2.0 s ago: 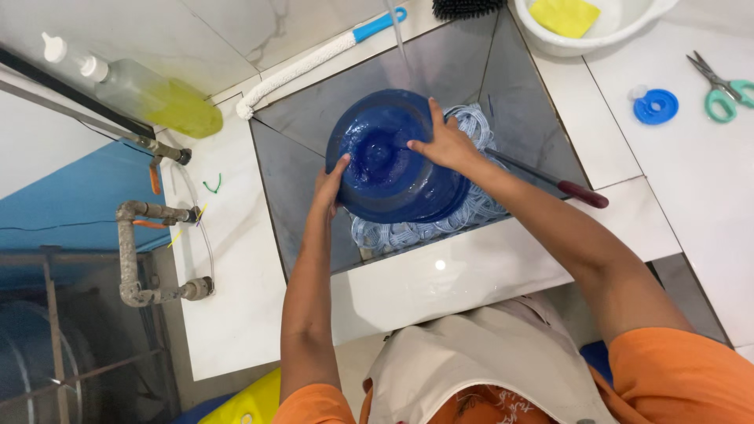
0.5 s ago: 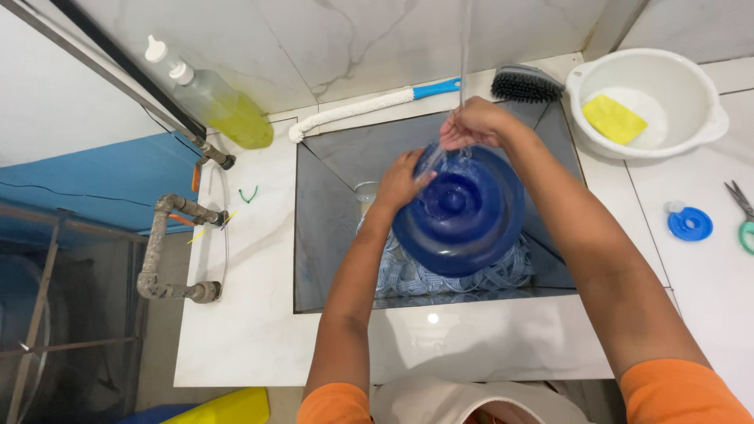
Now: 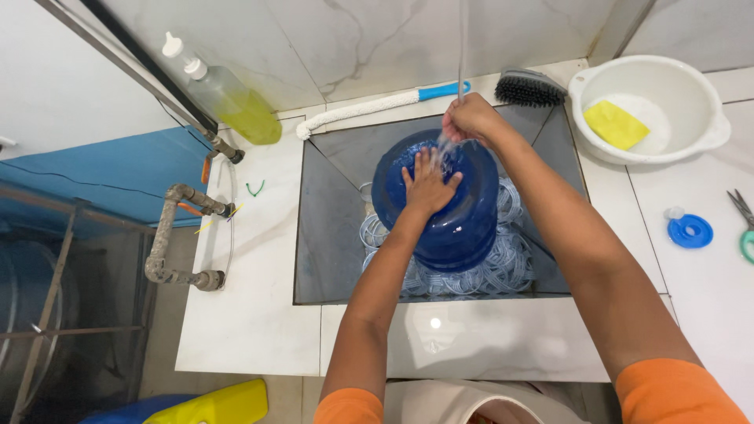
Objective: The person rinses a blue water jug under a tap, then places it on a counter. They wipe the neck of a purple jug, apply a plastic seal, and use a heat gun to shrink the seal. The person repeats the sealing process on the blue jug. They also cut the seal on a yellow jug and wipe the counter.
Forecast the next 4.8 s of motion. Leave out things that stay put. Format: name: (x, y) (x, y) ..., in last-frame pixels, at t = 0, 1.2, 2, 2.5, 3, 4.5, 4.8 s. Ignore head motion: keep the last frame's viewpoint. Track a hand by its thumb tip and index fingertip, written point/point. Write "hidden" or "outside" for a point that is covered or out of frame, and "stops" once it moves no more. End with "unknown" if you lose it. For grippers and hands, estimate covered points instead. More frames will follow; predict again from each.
blue water jug: (438, 200) (453, 209) (463, 209) (479, 226) (471, 227) (460, 122) (356, 128)
orange valve handle: (188, 210) (188, 210) (188, 210) (187, 200) hidden (233, 211) (233, 211)
left hand: (461, 167)/(432, 147) (469, 178)/(453, 155) (288, 179)/(263, 170) (220, 197)/(183, 186) (267, 212)/(252, 202) (312, 178)/(345, 179) (352, 184)/(390, 171)
right hand: (447, 106)/(443, 121) (445, 116)/(439, 131) (480, 197)/(487, 172) (457, 216)/(486, 191) (431, 226)/(458, 197) (466, 151)/(440, 150) (452, 151)/(429, 152)

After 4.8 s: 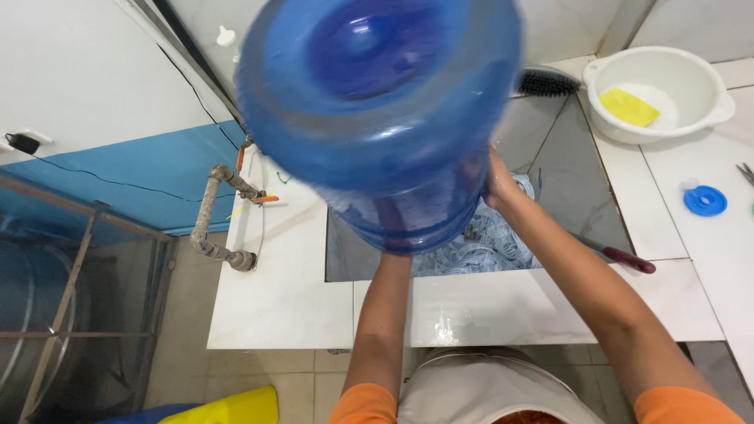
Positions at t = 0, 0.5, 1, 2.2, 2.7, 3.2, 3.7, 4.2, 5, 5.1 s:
blue water jug: (386, 118) (364, 122) (411, 104) outside outside outside stops
blue jug cap: (705, 200) (705, 200) (705, 200) (705, 200) (690, 201) (678, 201) (528, 132) (474, 129) (517, 131) (526, 125)
left hand: (383, 171)/(417, 161) (362, 166)/(396, 156) (394, 169)/(424, 169) (573, 44)/(593, 47) unknown
right hand: (479, 135)/(456, 139) (456, 140)/(430, 143) (538, 146)/(514, 139) outside/(742, 195) (744, 250)/outside (679, 209)/(703, 184) (540, 104)/(538, 111) (472, 115)/(472, 119) (524, 122)/(528, 120) (529, 123)/(531, 120)

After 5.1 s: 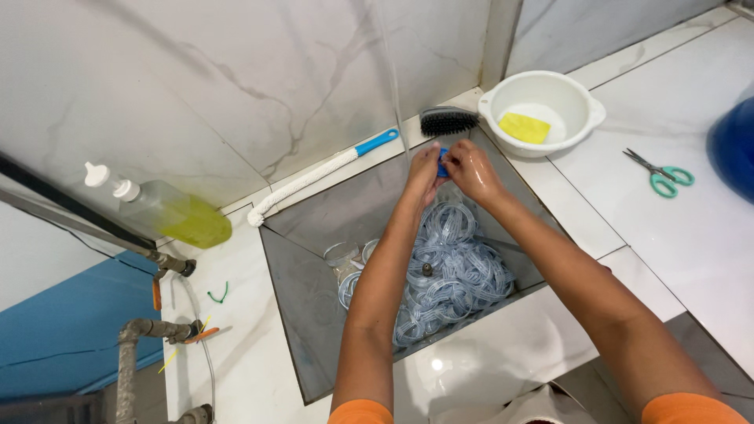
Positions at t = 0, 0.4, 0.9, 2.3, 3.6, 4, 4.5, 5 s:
blue jug cap: (442, 163) (417, 153) (433, 190) outside (461, 164) (645, 210) outside outside
red and white toothbrush: hidden hidden hidden outside (699, 243) stops
left hand: (439, 139)/(446, 142) (429, 138)/(428, 132) (436, 166)/(437, 170) outside (464, 153)/(458, 141) (632, 203)/(629, 191) (745, 209)/(693, 185) outside/(743, 374)
right hand: (444, 161)/(445, 157) (415, 156)/(416, 154) (428, 172)/(427, 174) outside (643, 272)/(644, 244) outside outside outside

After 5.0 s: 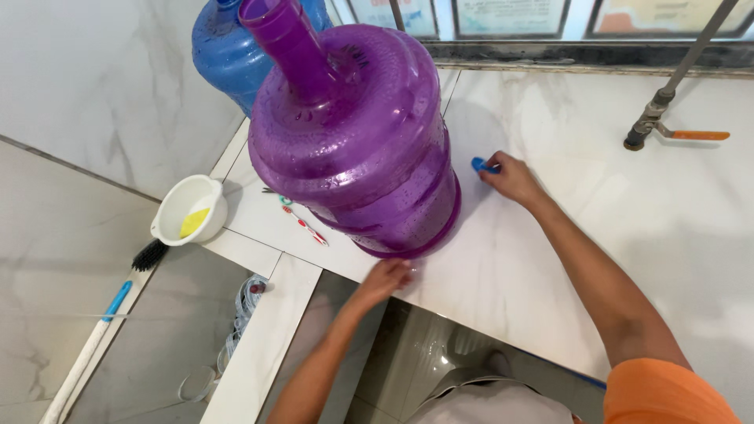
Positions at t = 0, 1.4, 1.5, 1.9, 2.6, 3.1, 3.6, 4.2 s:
blue jug cap: (483, 165) (278, 205) (284, 206) (304, 211) (203, 115) (234, 67) (247, 61) (250, 58)
left hand: (406, 260)/(410, 266) (260, 187)/(271, 187) (285, 191)/(294, 191) (301, 200)/(313, 197) (147, 108)/(183, 93) (180, 57)/(227, 44) (199, 47)/(242, 36) (203, 45)/(245, 33)
right hand: (482, 177)/(489, 170) (459, 116)/(444, 111) (461, 136)/(449, 116) (464, 125)/(440, 109) (457, 124)/(440, 121) (428, 119)/(420, 95) (404, 86)/(397, 82) (432, 50)/(410, 23)

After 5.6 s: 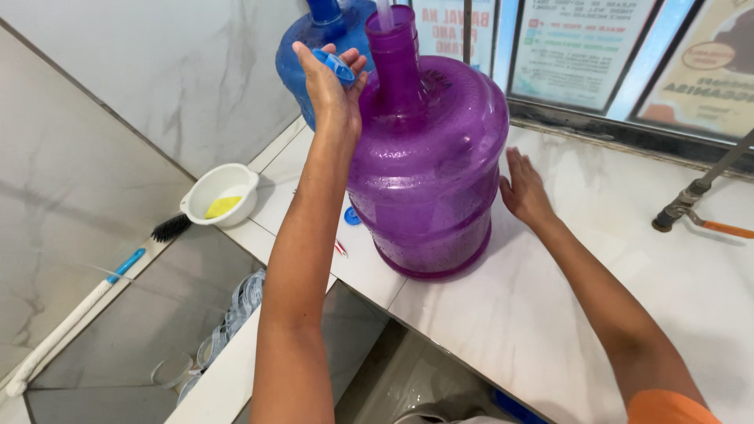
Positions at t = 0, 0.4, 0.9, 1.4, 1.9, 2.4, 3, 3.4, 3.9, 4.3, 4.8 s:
blue jug cap: (335, 66) (346, 66) (352, 66) (350, 66) (350, 66) (350, 67) (352, 66) (366, 62) (371, 59) (360, 61) (359, 60)
left hand: (296, 48)/(335, 44) (308, 46)/(347, 48) (313, 45)/(349, 46) (310, 45)/(348, 46) (310, 46)/(349, 46) (311, 46)/(348, 46) (311, 46)/(349, 46) (326, 36)/(364, 43) (340, 26)/(377, 46) (329, 29)/(367, 43) (326, 32)/(364, 43)
right hand: (498, 176)/(505, 146) (464, 158)/(461, 139) (458, 147)/(454, 132) (453, 140)/(448, 130) (473, 171)/(468, 160) (475, 171)/(471, 163) (468, 152)/(463, 144) (460, 139)/(455, 131) (467, 158)/(465, 148) (467, 137)/(463, 127) (470, 160)/(470, 147)

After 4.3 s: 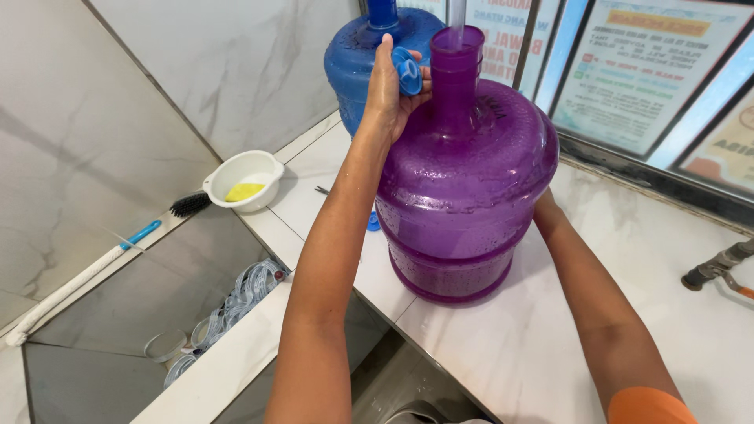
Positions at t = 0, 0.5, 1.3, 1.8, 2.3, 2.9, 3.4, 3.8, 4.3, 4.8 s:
blue water jug: (357, 71) (357, 71) (357, 71) (357, 71) (357, 71) (357, 71) (357, 71) (357, 71) (381, 91) (369, 81)
blue jug cap: (406, 72) (405, 71) (399, 75) (397, 73) (396, 72) (397, 33) (523, 40) (530, 48) (539, 57) (539, 57)
left hand: (386, 38)/(421, 57) (382, 41)/(418, 56) (373, 47)/(411, 56) (371, 45)/(411, 56) (371, 46)/(410, 56) outside/(416, 11) (527, 61)/(526, 28) (535, 67)/(535, 63) outside outside
right hand: (501, 164)/(498, 152) (501, 187)/(502, 173) (505, 185)/(506, 167) (505, 176)/(502, 163) (504, 180)/(501, 169) (514, 198)/(522, 187) unknown

